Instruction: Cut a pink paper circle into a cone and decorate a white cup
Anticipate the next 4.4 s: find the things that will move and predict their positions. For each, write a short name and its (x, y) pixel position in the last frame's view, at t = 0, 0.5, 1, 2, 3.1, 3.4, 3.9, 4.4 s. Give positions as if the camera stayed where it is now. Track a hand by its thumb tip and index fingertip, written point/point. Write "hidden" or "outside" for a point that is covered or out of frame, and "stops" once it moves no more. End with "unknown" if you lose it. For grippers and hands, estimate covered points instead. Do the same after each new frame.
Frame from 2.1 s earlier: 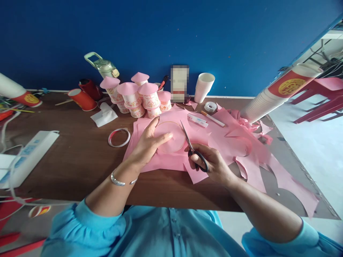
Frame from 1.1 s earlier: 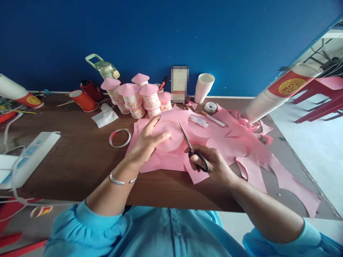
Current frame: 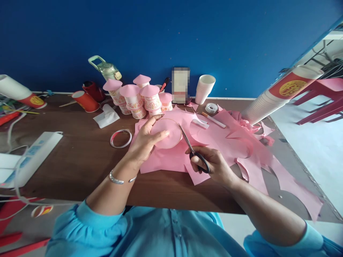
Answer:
curved pink paper offcut: hidden hidden hidden (193, 128) (200, 131) stops

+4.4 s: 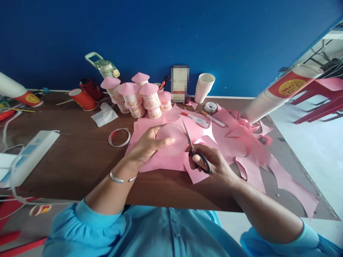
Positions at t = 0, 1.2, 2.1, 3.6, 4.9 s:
pink paper circle: (171, 139) (170, 139) (168, 141) (168, 144) (164, 143)
curved pink paper offcut: (200, 132) (199, 132) (196, 133) (191, 129) (191, 130)
left hand: (177, 139)/(180, 131) (175, 139)/(178, 131) (173, 143)/(177, 129) (173, 145)/(179, 128) (169, 143)/(176, 130)
right hand: (191, 155)/(187, 156) (192, 155)/(191, 161) (190, 160)/(190, 161) stops

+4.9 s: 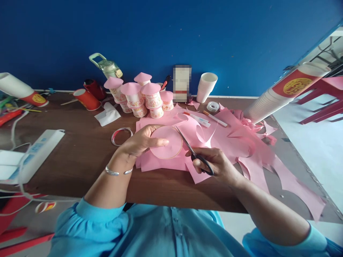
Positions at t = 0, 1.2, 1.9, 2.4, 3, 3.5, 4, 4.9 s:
black-handled scissors: (193, 153) (193, 152) (192, 153) (192, 154) (191, 157) (191, 156) (199, 142) outside
pink paper circle: (166, 142) (164, 138) (164, 142) (164, 145) (161, 147) (160, 147) (160, 137) (159, 122)
curved pink paper offcut: (193, 130) (189, 126) (191, 129) (193, 132) (190, 134) (190, 140) (190, 140) hidden
large pink paper scrap: (229, 143) (229, 143) (229, 143) (229, 143) (229, 143) (229, 143) (229, 143) (231, 137)
left hand: (171, 142)/(178, 130) (169, 132)/(171, 130) unknown
right hand: (190, 161)/(188, 162) (191, 159)/(185, 158) (188, 163)/(191, 164) (189, 163)/(197, 169) (188, 166)/(197, 173) (189, 165)/(188, 167) (190, 150)/(192, 142) (284, 119)/(306, 105)

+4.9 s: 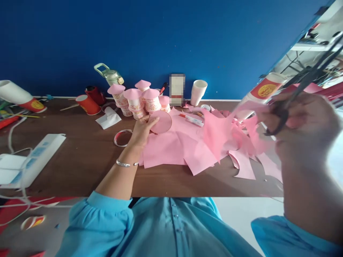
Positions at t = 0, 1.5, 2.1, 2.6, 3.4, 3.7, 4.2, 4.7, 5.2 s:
black-handled scissors: (292, 100) (220, 127) (215, 136) (194, 140) (198, 131) (197, 132) (191, 137) (189, 144) (188, 144)
pink paper circle: (160, 122) (145, 114) (152, 117) (163, 122) (171, 127) (182, 136) (176, 145) (173, 142) (173, 144)
large pink paper scrap: (221, 131) (213, 135) (220, 138) (234, 140) stops
left hand: (161, 118)/(159, 120) (144, 110)/(142, 114) (152, 113)/(148, 116) (162, 119)/(161, 121) (171, 124)/(165, 132) (184, 135)/(178, 138) (183, 135)/(181, 139) (180, 132)/(179, 135) (181, 135)/(182, 136)
right hand: (255, 113)/(268, 103) (215, 130)/(212, 125) (212, 138)/(212, 133) (198, 144)/(196, 139) (191, 137)/(192, 132) (189, 139)/(192, 134) (188, 144)/(187, 139) (188, 150)/(183, 150) (188, 150)/(184, 151)

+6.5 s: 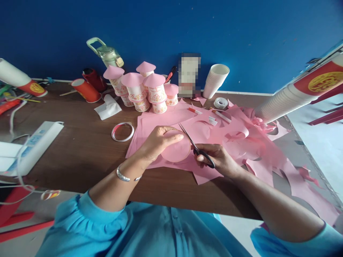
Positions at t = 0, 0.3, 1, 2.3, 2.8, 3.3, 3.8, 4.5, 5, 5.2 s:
black-handled scissors: (195, 148) (195, 149) (195, 149) (195, 147) (205, 136) (217, 130) (216, 131) (212, 133) (209, 134) (204, 137)
pink paper circle: (176, 146) (176, 146) (175, 146) (175, 141) (179, 147) (194, 138) (193, 139) (187, 137) (183, 132) (182, 131)
left hand: (185, 136)/(186, 138) (185, 136)/(187, 136) (184, 136)/(186, 139) (182, 129)/(182, 135) (191, 139)/(187, 141) (186, 132)/(181, 143) (182, 126)/(181, 142) (186, 133)/(176, 140) (185, 129)/(170, 136) (184, 128)/(168, 136)
right hand: (194, 158)/(188, 153) (195, 158)/(187, 152) (195, 158)/(188, 153) (195, 157)/(190, 154) (197, 148)/(195, 137) (205, 139)/(207, 133) (204, 139)/(206, 133) (202, 141)/(203, 134) (202, 141)/(202, 133) (200, 142)/(197, 137)

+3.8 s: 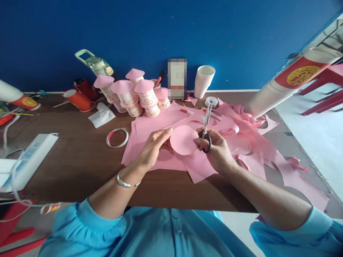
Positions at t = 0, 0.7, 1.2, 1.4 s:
black-handled scissors: (206, 130) (202, 132) (200, 133) (195, 137)
pink paper circle: (184, 140) (179, 138) (174, 134) (173, 133)
left hand: (172, 128)/(173, 143) (177, 135)/(169, 142) (175, 131)/(162, 139) (174, 130)/(160, 139)
right hand: (195, 139)/(197, 133) (193, 141)/(195, 134) (193, 141)/(194, 133) (191, 143)/(189, 138)

